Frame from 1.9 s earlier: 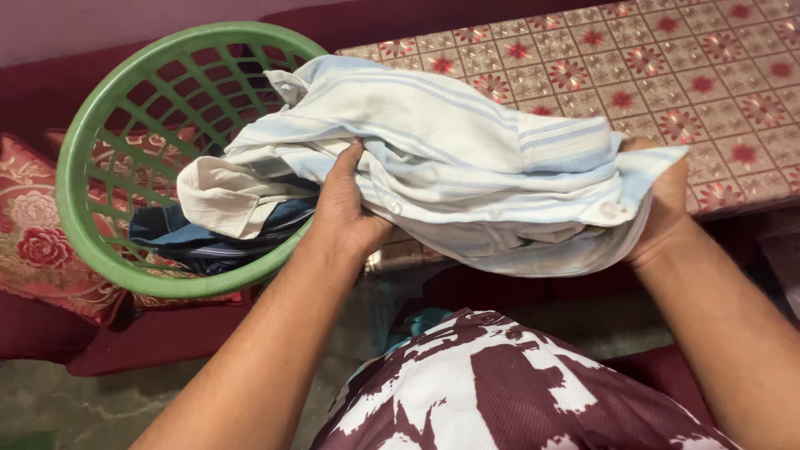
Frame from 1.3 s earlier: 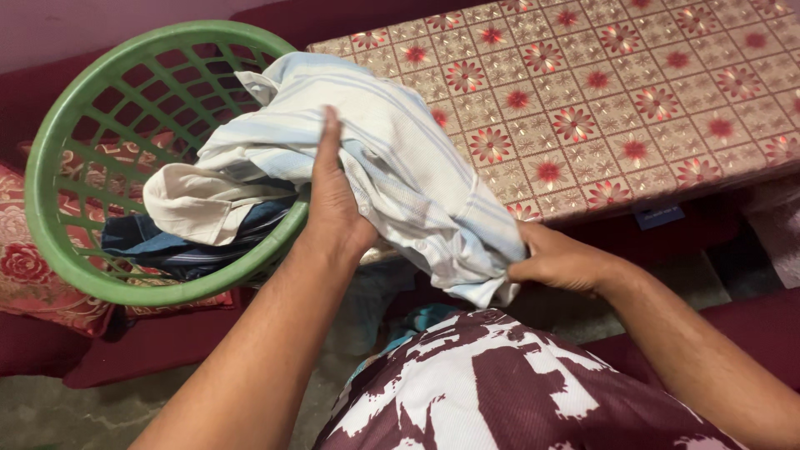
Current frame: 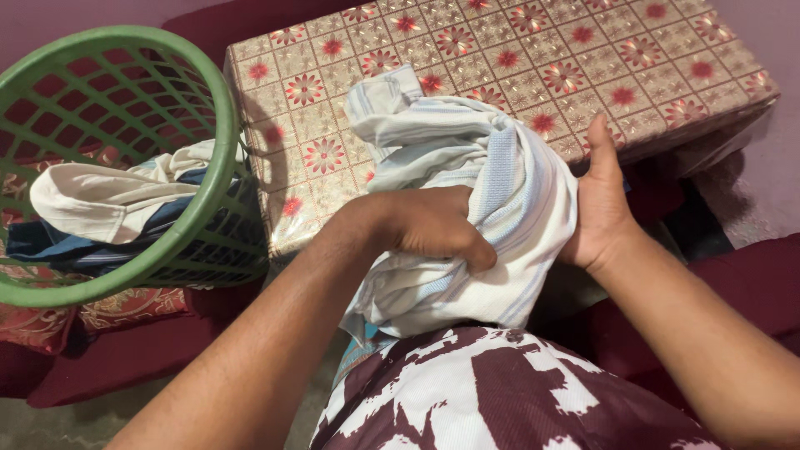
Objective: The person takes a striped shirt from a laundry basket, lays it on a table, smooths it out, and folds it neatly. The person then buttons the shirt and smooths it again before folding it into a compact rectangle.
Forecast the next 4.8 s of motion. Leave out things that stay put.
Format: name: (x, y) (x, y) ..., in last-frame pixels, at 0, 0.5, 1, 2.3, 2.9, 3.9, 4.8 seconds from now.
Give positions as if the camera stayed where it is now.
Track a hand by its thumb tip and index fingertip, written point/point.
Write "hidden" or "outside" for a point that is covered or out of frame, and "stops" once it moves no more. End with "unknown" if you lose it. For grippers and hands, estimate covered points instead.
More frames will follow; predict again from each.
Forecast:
white and blue striped shirt: (469, 181) (485, 194) (523, 136) (522, 147) (509, 146) (488, 94) (481, 95)
left hand: (484, 272)/(503, 251) (455, 237)/(433, 233) (449, 146)/(442, 150) (426, 144)/(412, 98) (382, 168)/(337, 190) (313, 160)/(315, 153) (342, 146)/(343, 149)
right hand: (608, 116)/(496, 148) (611, 102)/(552, 96) (656, 95)/(621, 83) (637, 114)/(669, 89) (666, 120)/(687, 117) (693, 97)/(685, 105) (647, 83)/(648, 47)

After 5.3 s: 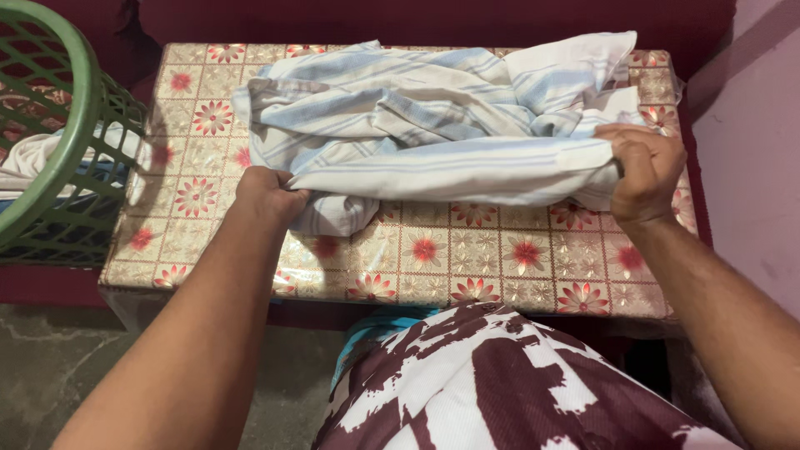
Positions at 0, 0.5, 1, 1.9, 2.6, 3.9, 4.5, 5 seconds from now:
white and blue striped shirt: (438, 129) (439, 136) (428, 150) (430, 144) (439, 146) (430, 127) (419, 114) (422, 112)
left hand: (285, 175)/(301, 171) (256, 170)/(272, 170) (212, 176)/(218, 180) (279, 171)/(249, 126) (273, 144)/(277, 131) (255, 147)/(270, 147) (267, 153)/(272, 164) (231, 163)/(242, 172)
right hand: (619, 146)/(595, 148) (523, 196)/(544, 211) (553, 185)/(562, 185) (637, 129)/(629, 84) (698, 128)/(675, 125) (616, 124)/(600, 125) (601, 124)/(589, 133) (635, 118)/(629, 117)

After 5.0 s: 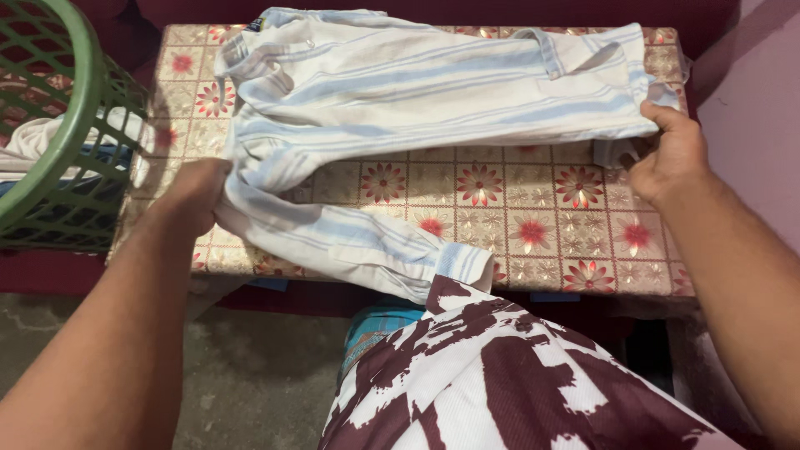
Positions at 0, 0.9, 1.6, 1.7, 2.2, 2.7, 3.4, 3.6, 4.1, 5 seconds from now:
white and blue striped shirt: (425, 103) (434, 136) (441, 160) (442, 166) (445, 178) (451, 183) stops
left hand: (230, 156)/(242, 166) (243, 206)/(232, 211) (259, 180)/(213, 149) (289, 158)/(246, 118) (287, 158)/(280, 125) (291, 133)/(250, 88) (381, 127)/(371, 94) (370, 116)/(365, 111) stops
right hand: (642, 107)/(635, 106) (611, 195)/(629, 180) (597, 197)/(649, 162) (571, 187)/(626, 140) (623, 154)/(632, 145) (640, 144)/(691, 127) (660, 135)/(688, 113) (672, 133)/(688, 119) (681, 123)/(692, 117) (579, 131)/(586, 122)

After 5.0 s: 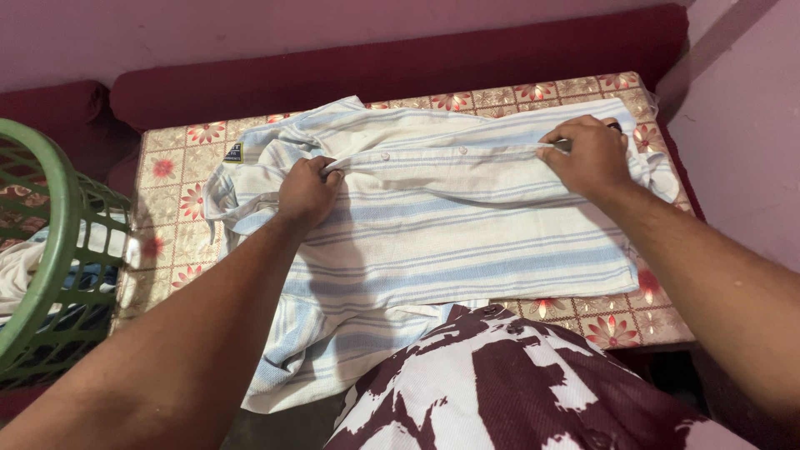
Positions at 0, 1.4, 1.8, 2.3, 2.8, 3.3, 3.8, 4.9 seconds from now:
white and blue striped shirt: (431, 215) (437, 231) (438, 232) (436, 233) (435, 233) (448, 239) (439, 232) (437, 233)
left hand: (340, 172)/(334, 167) (526, 138)/(528, 140) (512, 111)/(523, 125) (522, 127)/(520, 131) (510, 116)/(515, 130) (516, 112)/(503, 118) (504, 130)/(508, 117) (510, 124)/(514, 120)
right hand: (541, 155)/(547, 146) (550, 110)/(532, 121) (549, 94)/(526, 111) (537, 101)/(523, 113) (533, 109)/(523, 113) (522, 114)/(517, 111) (530, 124)/(533, 117) (540, 104)/(535, 79)

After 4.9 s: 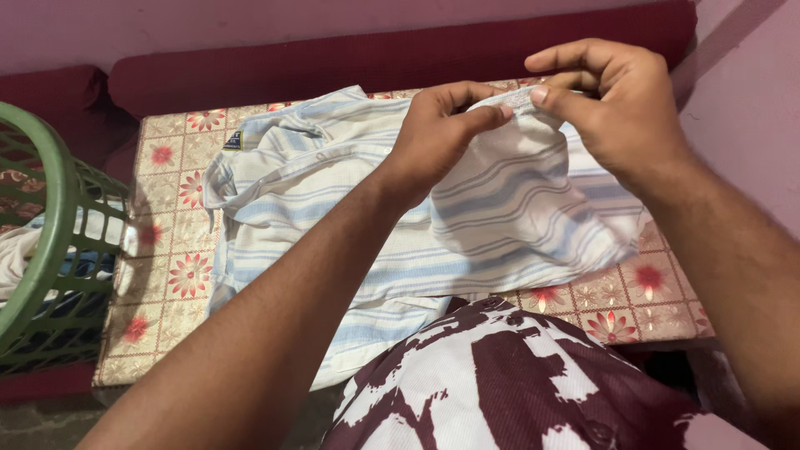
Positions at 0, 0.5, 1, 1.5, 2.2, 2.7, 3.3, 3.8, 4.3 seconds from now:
white and blue striped shirt: (431, 219) (431, 218) (439, 222) (439, 225) (432, 215) (420, 176) (403, 168) (405, 173) (403, 166)
left hand: (506, 110)/(510, 107) (501, 107)/(505, 123) (490, 98)/(501, 110) (491, 114)/(498, 129) (469, 128)/(475, 125) (412, 205)/(389, 158) (316, 192)/(273, 166) (304, 158)/(272, 123) (254, 200)/(204, 204)
right hand: (536, 91)/(532, 66) (530, 93)/(521, 74) (515, 102)/(509, 96) (517, 115)/(511, 117) (581, 121)/(578, 130) (624, 137)/(629, 144) (604, 173)/(604, 170) (610, 135)/(606, 142) (580, 202)/(596, 196)

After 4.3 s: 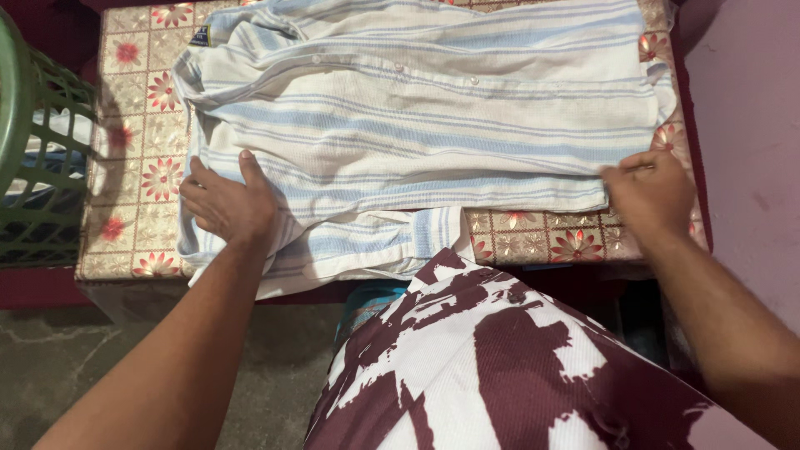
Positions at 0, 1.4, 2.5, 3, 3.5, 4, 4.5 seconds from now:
white and blue striped shirt: (419, 125) (425, 147) (441, 188) (442, 189) (445, 166) (442, 181) (449, 186)
left hand: (249, 156)/(192, 159) (256, 116)/(230, 100) (336, 77)/(317, 10) (328, 80)/(301, 32) (280, 0)/outside (261, 119)/(247, 98) (301, 188)/(288, 137)
right hand: (612, 176)/(629, 170) (543, 154)/(565, 119) (541, 112)/(559, 57) (575, 102)/(603, 90) outside (594, 121)/(612, 128) (601, 145)/(683, 109)

